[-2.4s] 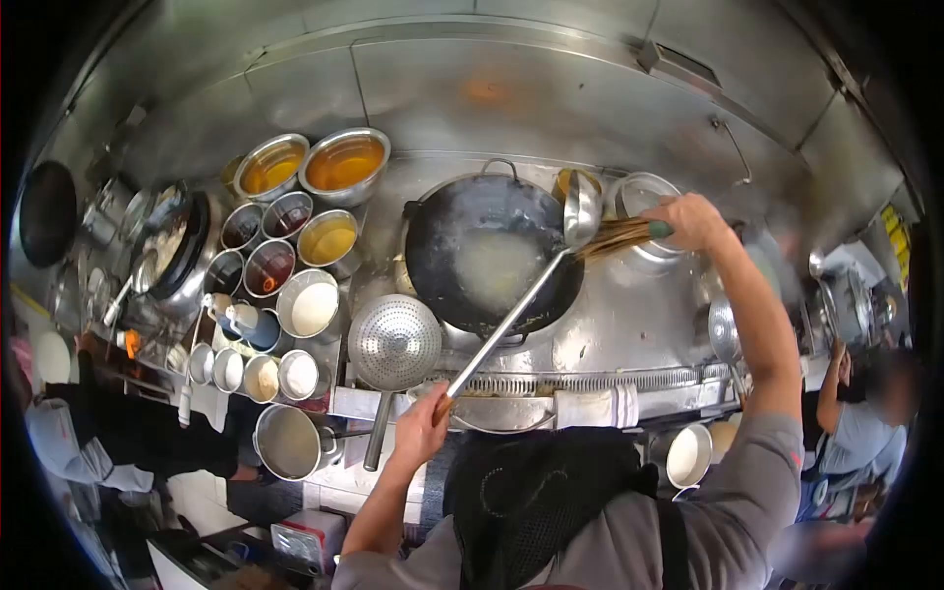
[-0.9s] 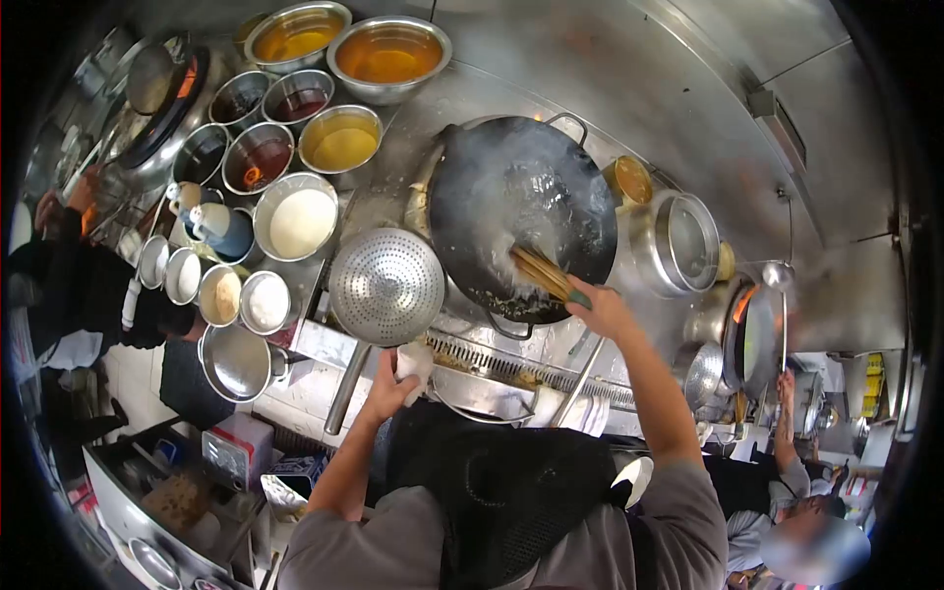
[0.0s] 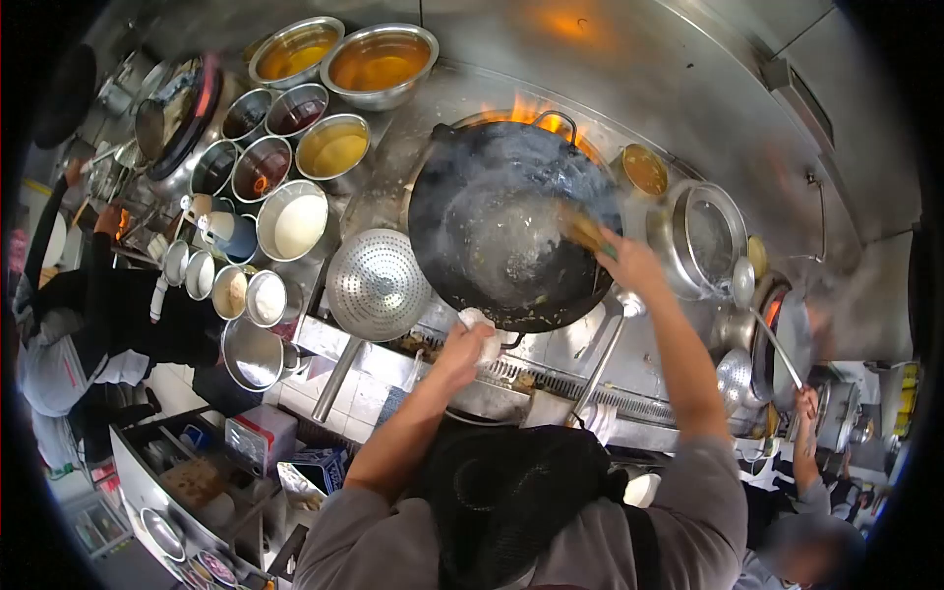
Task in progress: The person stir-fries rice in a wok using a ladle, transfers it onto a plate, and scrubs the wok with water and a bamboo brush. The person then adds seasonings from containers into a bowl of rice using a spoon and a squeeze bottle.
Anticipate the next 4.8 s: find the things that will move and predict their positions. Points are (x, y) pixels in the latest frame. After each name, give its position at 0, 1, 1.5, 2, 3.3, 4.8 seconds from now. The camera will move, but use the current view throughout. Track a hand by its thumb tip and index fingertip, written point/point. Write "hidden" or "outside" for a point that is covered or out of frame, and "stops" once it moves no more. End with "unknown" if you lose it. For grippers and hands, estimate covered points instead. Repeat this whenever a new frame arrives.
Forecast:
bamboo wok brush: (587, 233) (528, 288) (465, 253) (497, 262) (522, 300) (476, 207)
right hand: (599, 255)/(601, 227) (554, 319)/(553, 282) (486, 276)/(492, 252) (509, 293)/(516, 261) (555, 321)/(549, 289) (485, 239)/(499, 219)

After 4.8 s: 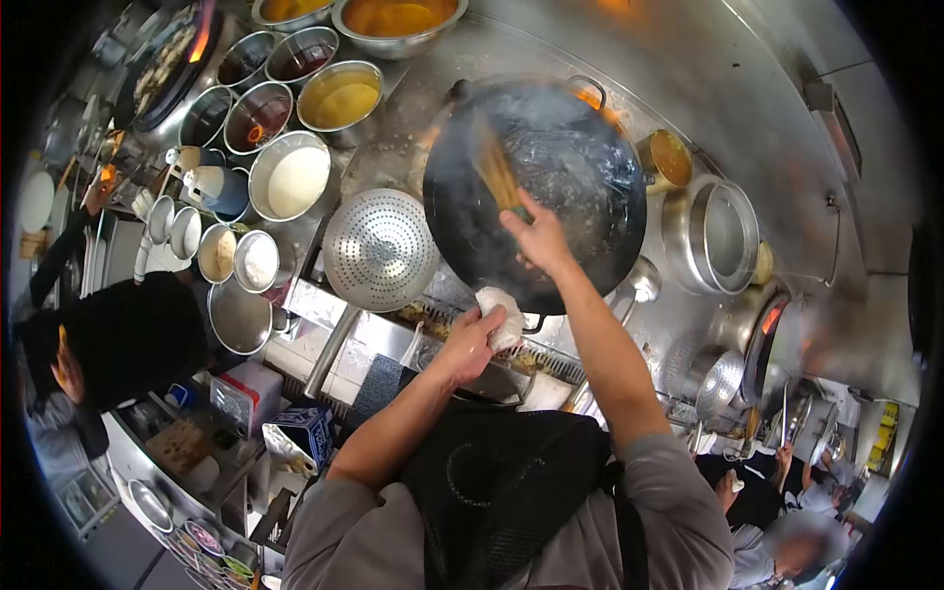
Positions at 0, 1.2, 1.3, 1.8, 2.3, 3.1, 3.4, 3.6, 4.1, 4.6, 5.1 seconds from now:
black wok: (534, 196) (538, 196) (542, 195) (544, 204) (550, 227) (647, 251) (582, 214) (553, 214) (553, 214) (606, 254) (531, 187)
bamboo wok brush: (499, 176) (484, 219) (515, 269) (605, 362) (618, 408) (612, 337) (689, 280) (737, 350) (655, 413) (728, 322) (804, 146)
white cloth: (500, 316) (499, 315) (498, 315) (493, 311) (491, 343) (520, 346) (497, 323) (481, 307) (486, 309) (485, 303) (484, 297)
left hand: (501, 305)/(508, 301) (500, 302)/(509, 299) (502, 303)/(512, 302) (506, 304)/(508, 292) (503, 337)/(505, 329) (534, 352)/(524, 323) (511, 317)/(496, 285) (498, 296)/(498, 289) (503, 297)/(504, 291) (498, 358)/(488, 347) (493, 291)/(485, 278)
right hand: (506, 213)/(521, 191) (512, 239)/(519, 216) (542, 301)/(542, 276) (569, 402)/(610, 390) (590, 450)/(613, 424) (588, 387)/(620, 346) (670, 319)/(699, 300) (699, 383)/(743, 381) (620, 440)/(659, 431) (558, 363)/(591, 323) (752, 169)/(799, 177)

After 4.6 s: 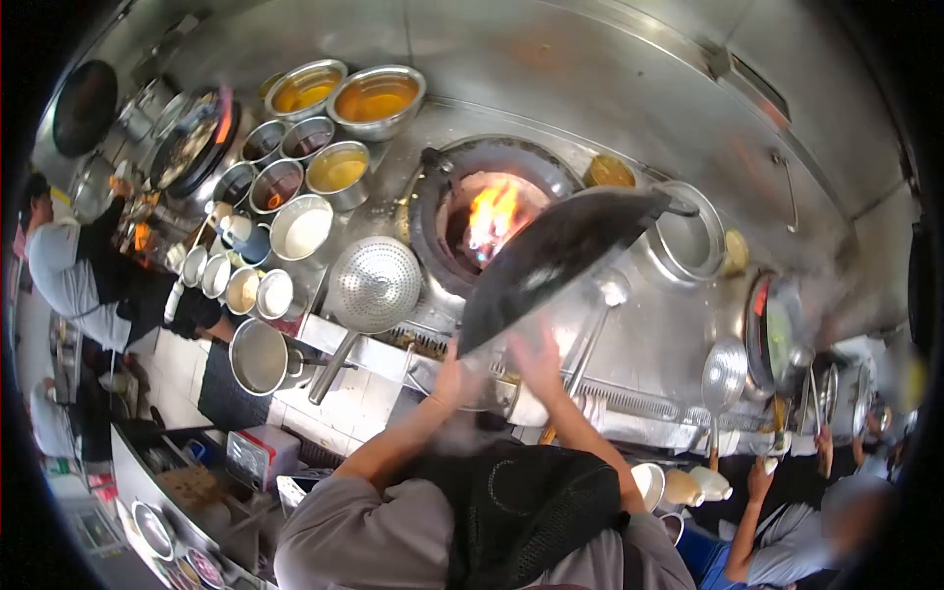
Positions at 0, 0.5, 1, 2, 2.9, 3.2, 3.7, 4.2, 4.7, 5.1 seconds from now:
black wok: (558, 258) (488, 217) stops
bamboo wok brush: (668, 269) (661, 91) (505, 215) (444, 239) (500, 243) (518, 182) (600, 138) (625, 139) (616, 133) (570, 181)
white cloth: (454, 308) (445, 297) (443, 294) (441, 294) (446, 298) (453, 303) (458, 303) stops
left hand: (480, 364)/(471, 357) (463, 298)/(458, 293) (460, 300)/(459, 294) (454, 294)/(452, 290) (456, 298)/(455, 294) (464, 304)/(464, 298) (467, 305)/(467, 301) stops
right hand: (516, 336)/(541, 301) (628, 131)/(672, 118) (512, 249)/(521, 217) (462, 268)/(465, 250) (529, 254)/(530, 237) (510, 213)/(534, 192) (568, 165)/(605, 159) (592, 163)/(629, 157) (576, 169)/(605, 155) (584, 216)/(594, 186)

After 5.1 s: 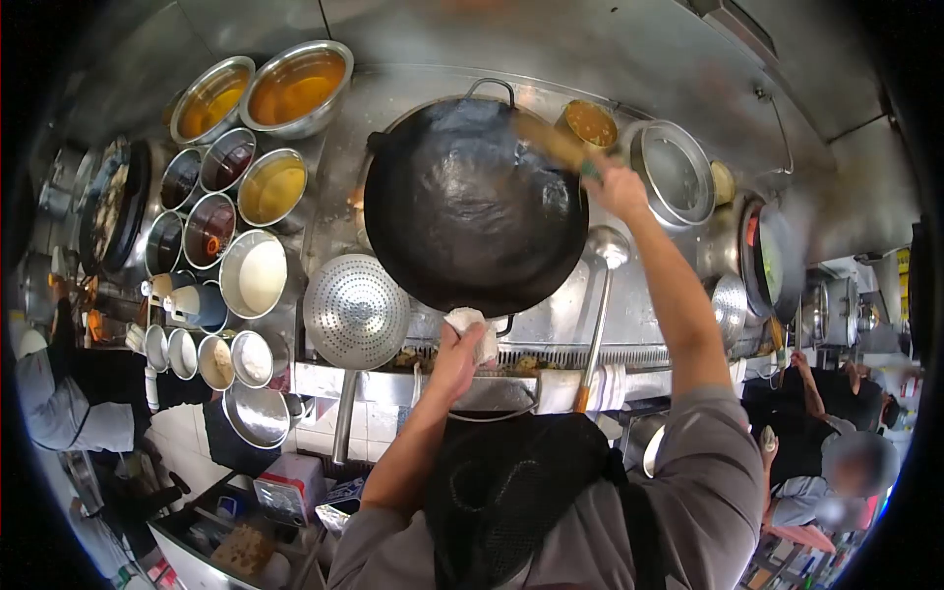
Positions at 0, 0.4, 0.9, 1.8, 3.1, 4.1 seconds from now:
bamboo wok brush: (558, 146) (469, 295) (544, 123) (593, 338) hidden hidden
white cloth: (474, 330) (471, 330) (475, 331) (388, 400) (363, 486) hidden
steel bowl of white rice: hidden hidden hidden hidden outside (266, 541)
left hand: (477, 323)/(473, 313) (477, 318)/(473, 311) (479, 316)/(474, 309) (403, 402)/(386, 375) outside (286, 562)/(277, 559)
right hand: (581, 186)/(586, 148) (527, 315)/(507, 278) (525, 165)/(560, 143) (576, 383)/(600, 359) (396, 532)/(380, 513) (144, 335)/(148, 326)

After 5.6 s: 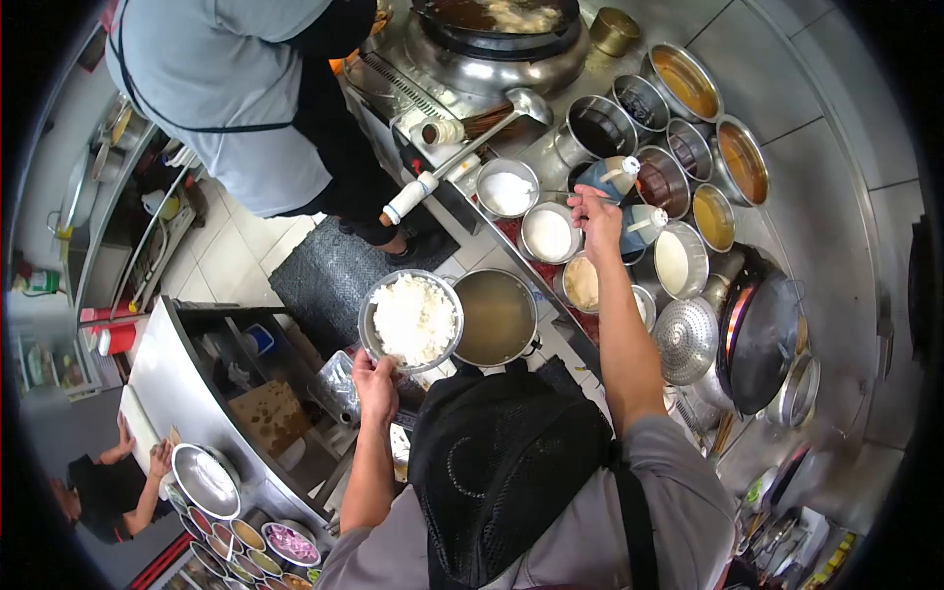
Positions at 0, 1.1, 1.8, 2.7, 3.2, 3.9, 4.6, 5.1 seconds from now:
steel bowl of white rice: (411, 320) (472, 231) (456, 283) (497, 288) (506, 301) (512, 308) (506, 305) (514, 305)
small metal spoon: (581, 211) (602, 209) (613, 250) (614, 287) (637, 296) (625, 284) (631, 288) (657, 298)
left hand: (392, 356)/(388, 340) (445, 260)/(443, 245) (431, 313)/(430, 297) (470, 316)/(469, 297) (478, 328)/(477, 311) (484, 334)/(483, 317) stops
right hand: (588, 186)/(576, 184) (632, 200)/(618, 198) (633, 245)/(621, 241) (621, 286)/(614, 285) (657, 290)/(644, 289) (637, 276)/(626, 277) (647, 284)/(635, 281) (669, 291)/(656, 288)

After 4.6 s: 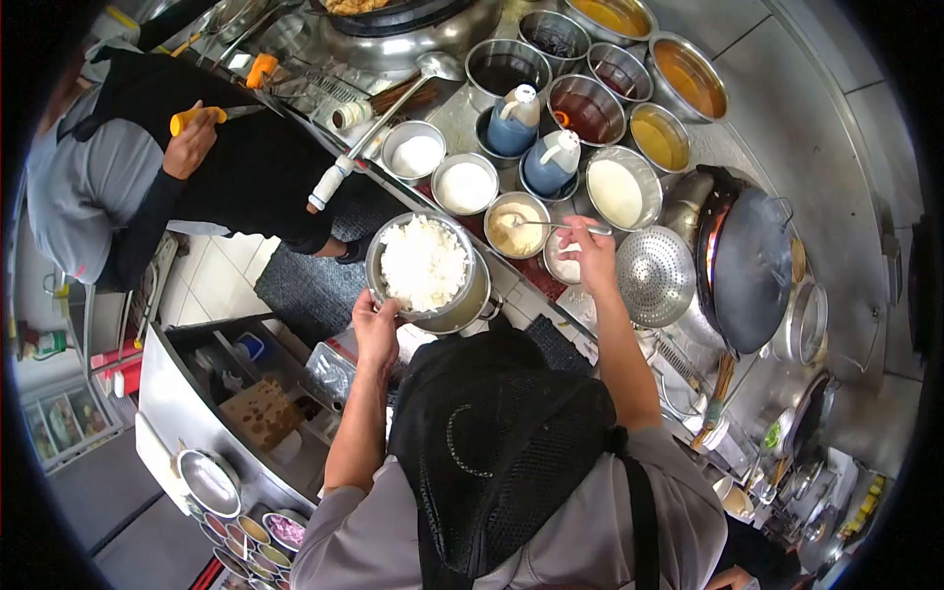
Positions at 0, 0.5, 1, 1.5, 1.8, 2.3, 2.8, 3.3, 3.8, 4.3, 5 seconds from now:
steel bowl of white rice: (420, 265) (429, 264) (432, 264) (469, 240) (458, 246) (414, 353) (403, 398) (381, 450) (401, 491) (439, 520) outside
small metal spoon: (555, 224) (588, 230) (590, 229) (593, 222) (620, 259) (532, 248) hidden hidden hidden hidden hidden
blue squeeze bottle of dark sauce: (552, 162) (552, 162) (552, 162) (552, 162) (552, 162) (552, 162) (550, 152) (650, 221) (491, 455) (510, 518) (570, 286)
left hand: (395, 297)/(394, 282) (403, 298)/(401, 280) (408, 299)/(405, 283) (441, 270)/(440, 255) (436, 279)/(432, 264) (413, 393)/(401, 379) (412, 438)/(391, 428) (398, 479)/(386, 475) (412, 505)/(413, 510) (451, 527)/(451, 532) (430, 586)/(428, 580)
right hand: (577, 217)/(566, 217) (606, 221)/(592, 220) (613, 222)/(599, 221) (625, 227)/(610, 219) (600, 258)/(588, 248) (573, 269)/(577, 205) (527, 170)/(566, 131) (619, 277)/(697, 169) (483, 497)/(441, 449) (511, 549)/(469, 524) (553, 324)/(594, 251)

